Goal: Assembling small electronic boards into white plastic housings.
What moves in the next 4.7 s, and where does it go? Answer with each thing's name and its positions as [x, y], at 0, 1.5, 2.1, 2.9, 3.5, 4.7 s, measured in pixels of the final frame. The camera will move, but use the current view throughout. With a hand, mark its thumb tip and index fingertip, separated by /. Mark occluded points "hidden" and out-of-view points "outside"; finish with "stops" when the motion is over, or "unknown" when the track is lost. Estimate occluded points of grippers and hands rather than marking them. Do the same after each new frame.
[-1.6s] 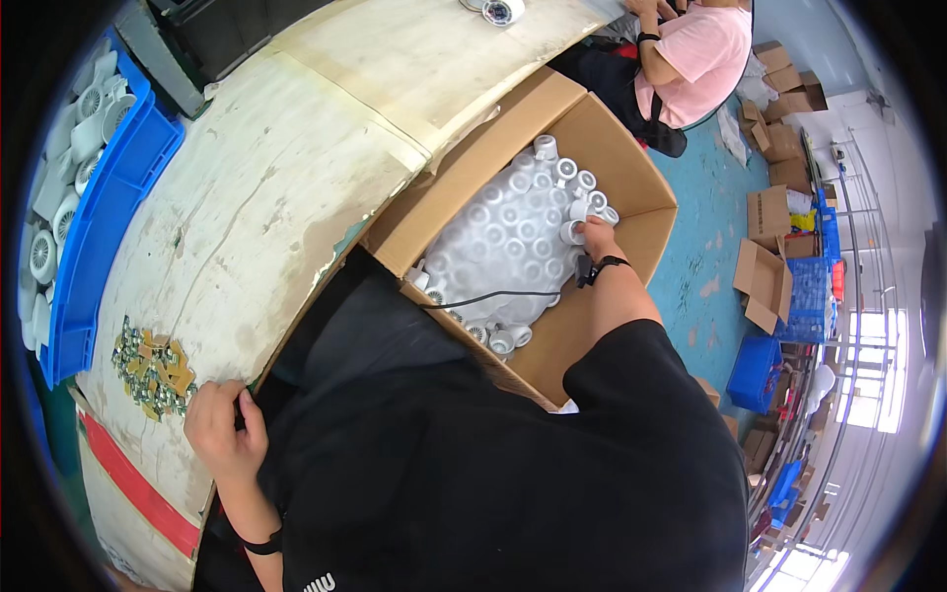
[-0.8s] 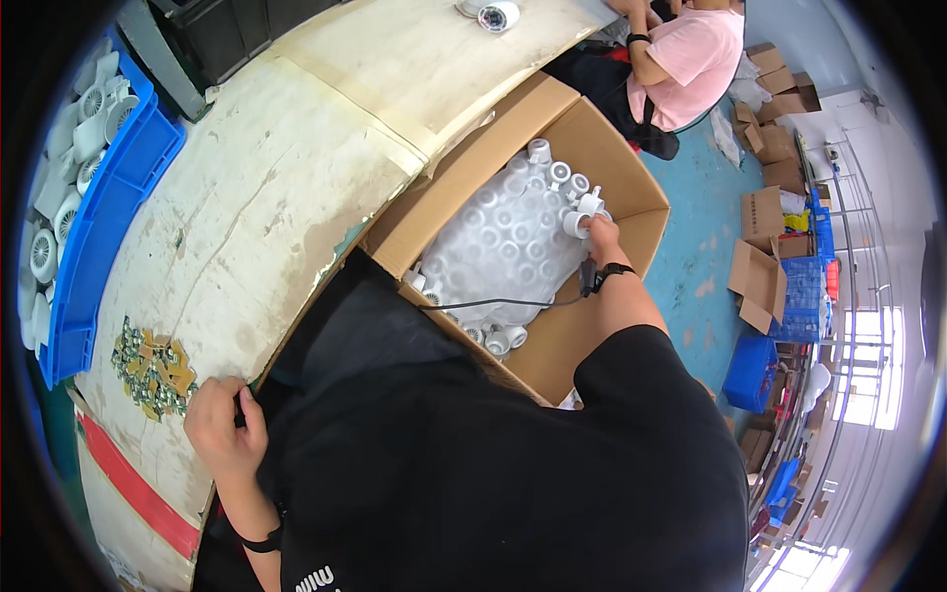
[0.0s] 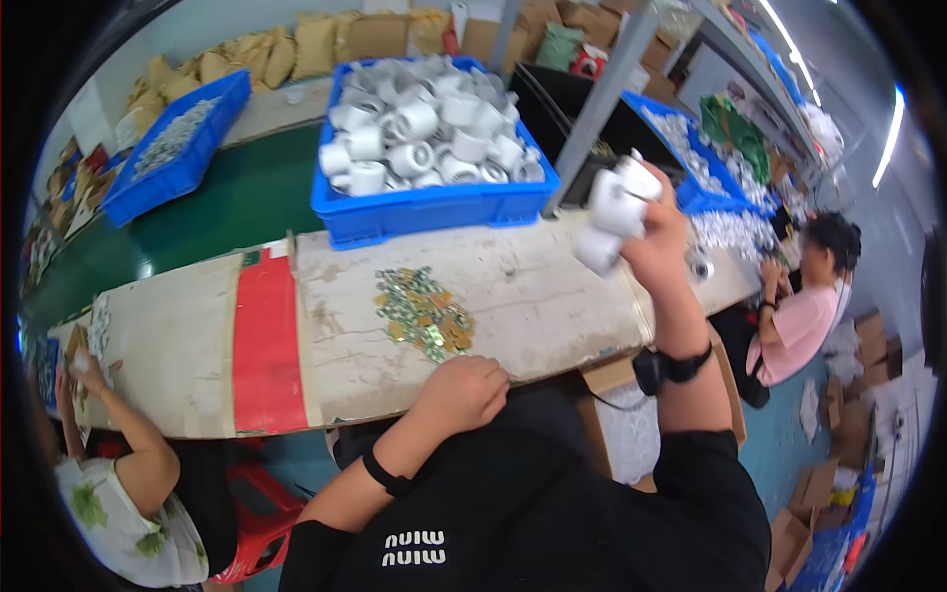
white plastic fan housing: hidden [519, 337] [449, 243] [450, 242] [452, 263] [434, 280]
white fan motor insert with wires: [700, 269] [700, 269] [629, 246] [460, 239] [453, 260] [429, 283]
left hand: [504, 388]/[498, 385] [468, 296]/[484, 297] [407, 238]/[413, 215] [441, 254]/[432, 223] [440, 260]/[434, 232] [419, 249]/[422, 246]
right hand: [611, 233]/[609, 201] [537, 320]/[518, 257] [626, 251]/[634, 233] [454, 269]/[451, 219] [455, 273]/[444, 246] [461, 283]/[450, 279]

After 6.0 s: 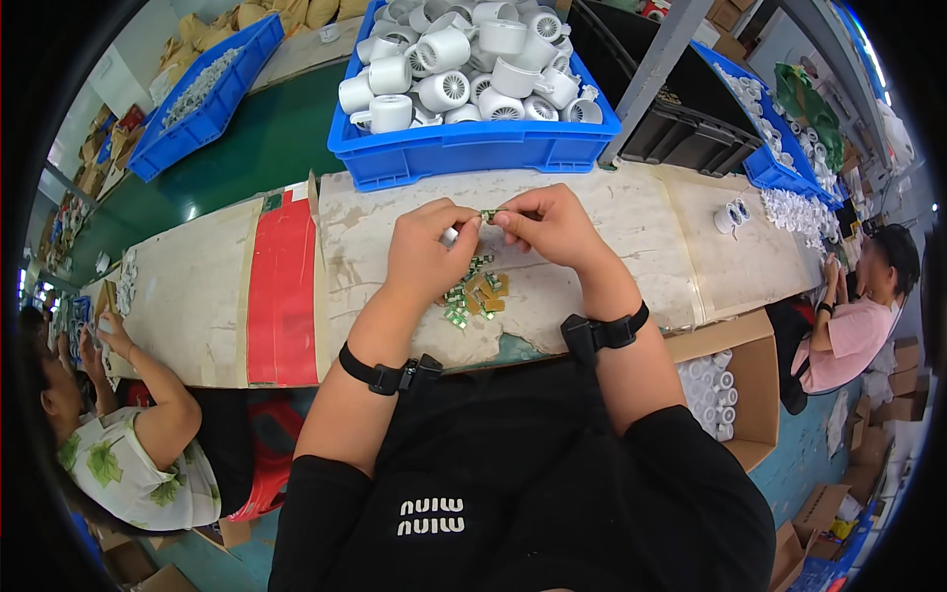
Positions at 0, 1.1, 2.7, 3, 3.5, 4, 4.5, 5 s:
white plastic fan housing: [450, 237] [320, 243] [204, 260] hidden hidden hidden hidden hidden
white plastic fan housing: hidden hidden [477, 178] [485, 179] [461, 196] [420, 209] [456, 225] [449, 210]
white fan motor insert with wires: [725, 219] [725, 219] [506, 180] [506, 182] [472, 195] [426, 208] hidden hidden
small green circuit board: [487, 218] [352, 222] [249, 250] [249, 250] hidden hidden hidden hidden
small green circuit board: hidden hidden hidden hidden hidden [482, 252] [512, 171] [495, 173]
left hand: [474, 227]/[474, 227] [329, 233]/[326, 226] [478, 202]/[465, 152] [493, 218]/[488, 161] [482, 224]/[474, 175] [396, 161]/[429, 167] [451, 180]/[460, 174] [472, 196]/[473, 190]
right hand: [494, 218]/[494, 224] [643, 165]/[651, 157] [497, 199]/[485, 171] [499, 209]/[509, 178] [486, 221]/[477, 180] [484, 251]/[477, 233] [503, 186]/[497, 168] [495, 177]/[497, 170]

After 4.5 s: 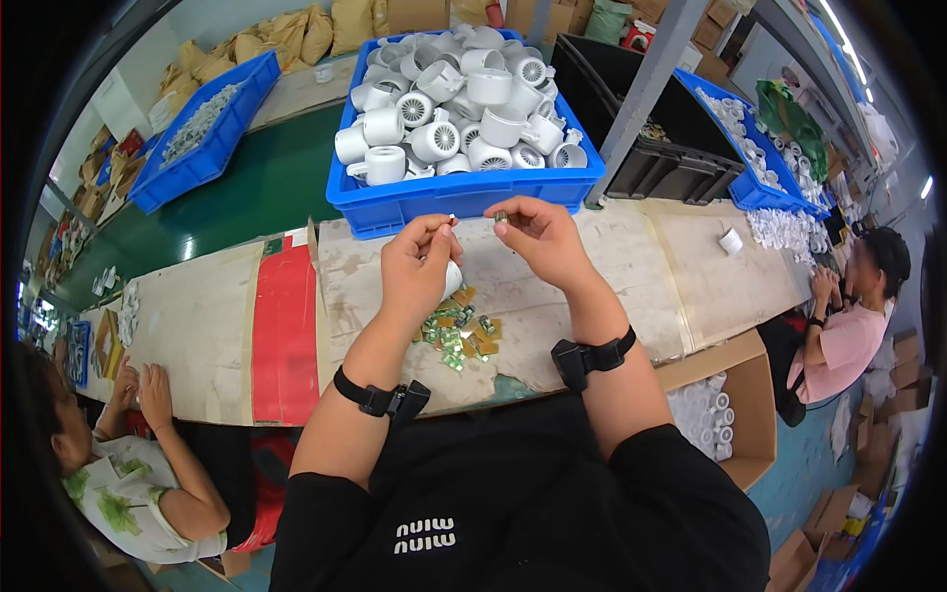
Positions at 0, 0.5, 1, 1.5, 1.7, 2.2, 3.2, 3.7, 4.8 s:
white plastic fan housing: [448, 277] [442, 264] hidden hidden hidden [457, 286] [271, 302] [222, 306] [222, 306]
white plastic fan housing: [385, 166] [385, 166] [385, 166] [385, 166] [385, 166] [385, 166] [385, 166] [385, 166] [464, 234]
white fan motor insert with wires: [731, 241] [731, 241] [731, 241] [731, 241] [731, 241] [731, 241] [731, 241] [702, 205] [483, 230]
small green circuit board: [500, 218] [484, 221] [473, 236] [474, 239] [475, 240] [478, 236] hidden hidden [262, 300]
left hand: [443, 228]/[451, 222] [462, 244]/[463, 238] [462, 250]/[460, 247] [464, 251]/[461, 250] [465, 252]/[463, 250] [470, 246]/[471, 250] [359, 253]/[353, 250] [280, 233]/[258, 213] [454, 257]/[451, 217]
right hand: [492, 232]/[486, 215] [484, 224]/[486, 218] [480, 240]/[481, 237] [480, 238]/[483, 242] [480, 238]/[483, 244] [486, 235]/[479, 240] [560, 205]/[559, 192] [691, 211]/[698, 199] [475, 257]/[473, 209]

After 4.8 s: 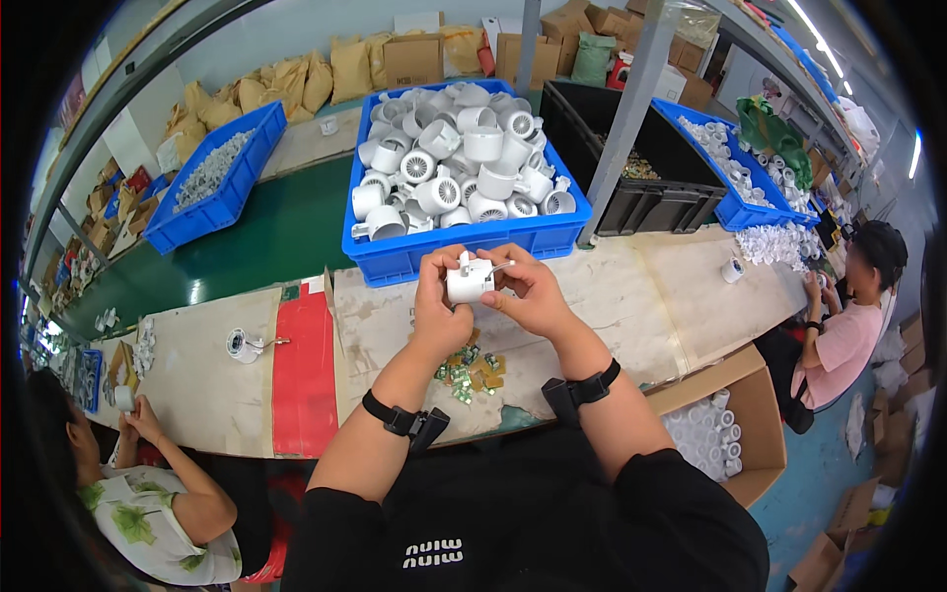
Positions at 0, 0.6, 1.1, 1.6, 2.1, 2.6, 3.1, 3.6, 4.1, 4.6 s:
white plastic fan housing: [469, 280] [460, 317] [440, 304] [453, 303] [457, 305] [458, 303] [467, 302] [466, 303] [346, 324] [261, 340]
white fan motor insert with wires: [485, 277] [466, 309] [442, 301] hidden hidden hidden hidden hidden hidden [256, 338]
white fan motor insert with wires: [732, 271] [732, 271] [732, 271] [732, 271] [732, 271] [732, 271] [732, 271] [732, 271] [732, 271] [644, 219]
small green circuit board: hidden hidden [470, 345] [486, 281] [485, 283] [476, 284] [480, 285] [483, 284] [320, 289] hidden
left hand: [461, 301]/[457, 266] [465, 283]/[467, 283] [428, 252]/[442, 257] [471, 292]/[473, 290] [475, 297]/[474, 294] [470, 294]/[469, 294] [470, 296]/[469, 294] [479, 293]/[479, 294] [325, 315]/[318, 307] [342, 249]/[333, 225]
right hand: [480, 301]/[476, 257] [470, 318]/[465, 296] [475, 348]/[471, 339] [490, 280]/[491, 282] [492, 278]/[492, 287] [487, 288]/[483, 287] [489, 287]/[487, 289] [492, 286]/[485, 288] [644, 224]/[645, 218] [633, 212]/[659, 186]

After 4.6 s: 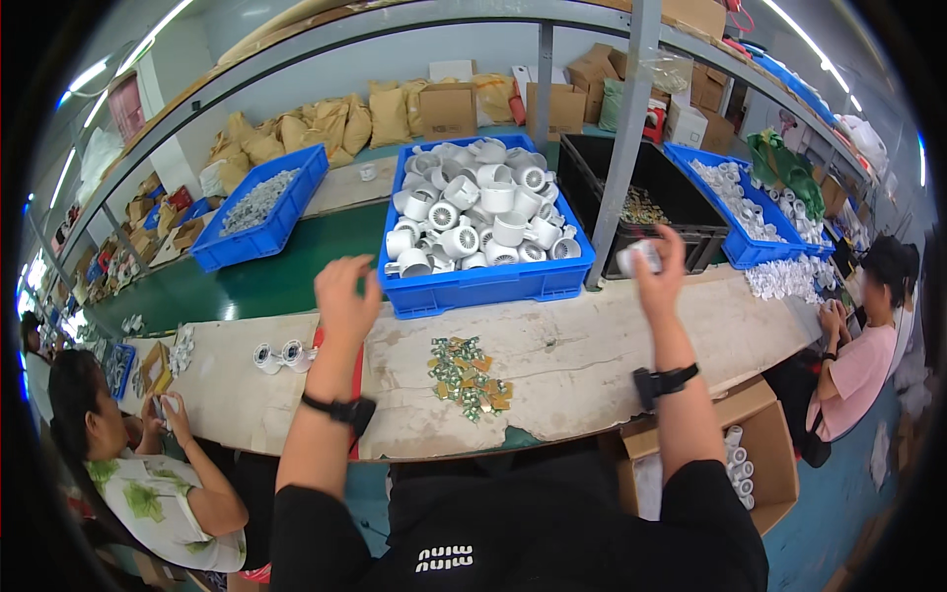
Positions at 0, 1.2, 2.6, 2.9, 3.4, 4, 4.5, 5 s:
white plastic fan housing: [414, 262] [450, 327] [460, 343] [454, 329] [457, 330] [451, 327] [297, 339] [292, 341]
white fan motor insert with wires: [639, 259] [463, 325] [460, 341] hidden hidden hidden [295, 335] [288, 338]
white fan motor insert with wires: hidden hidden [688, 292] [688, 292] [688, 292] [688, 292] [688, 287] [519, 259]
small green circuit board: hidden hidden [498, 304] [489, 312] [488, 313] [470, 315] hidden hidden
left hand: [375, 282]/[368, 262] [432, 301]/[451, 306] [465, 308]/[469, 308] [473, 320]/[473, 319] [478, 322]/[478, 320] [456, 320]/[456, 318] [339, 360]/[316, 329] [401, 252]/[387, 214]
right hand: [632, 253]/[657, 228] [469, 353]/[460, 308] [493, 307]/[496, 309] [489, 315]/[485, 312] [493, 315]/[490, 318] [487, 320]/[484, 316] [678, 288]/[694, 283] [516, 268]/[532, 240]

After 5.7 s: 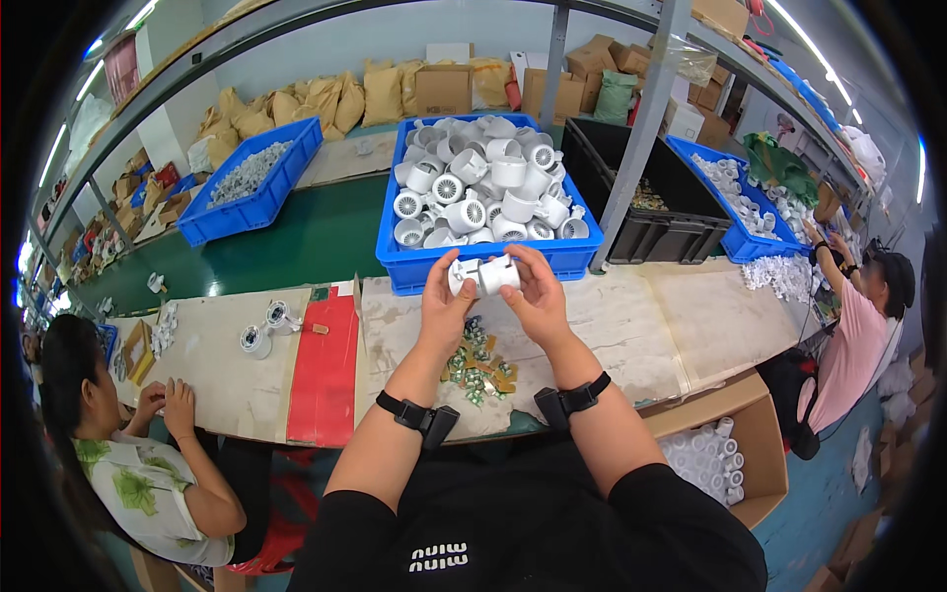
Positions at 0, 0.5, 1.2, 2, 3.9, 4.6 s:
white plastic fan housing: [465, 277] [473, 284] [477, 311] [455, 321] [465, 315] [465, 311]
white fan motor insert with wires: [499, 274] [490, 281] [481, 305] [458, 318] hidden hidden
small green circuit board: hidden hidden hidden [491, 331] [495, 299] [488, 296]
left hand: [472, 276]/[458, 253] [481, 287]/[471, 264] [465, 285]/[466, 258] [441, 270]/[447, 267] [486, 303]/[480, 307] [465, 297]/[461, 296]
right hand: [501, 286]/[513, 245] [490, 304]/[489, 261] [489, 306]/[484, 275] [495, 335]/[496, 329] [500, 302]/[497, 306] [481, 303]/[478, 304]

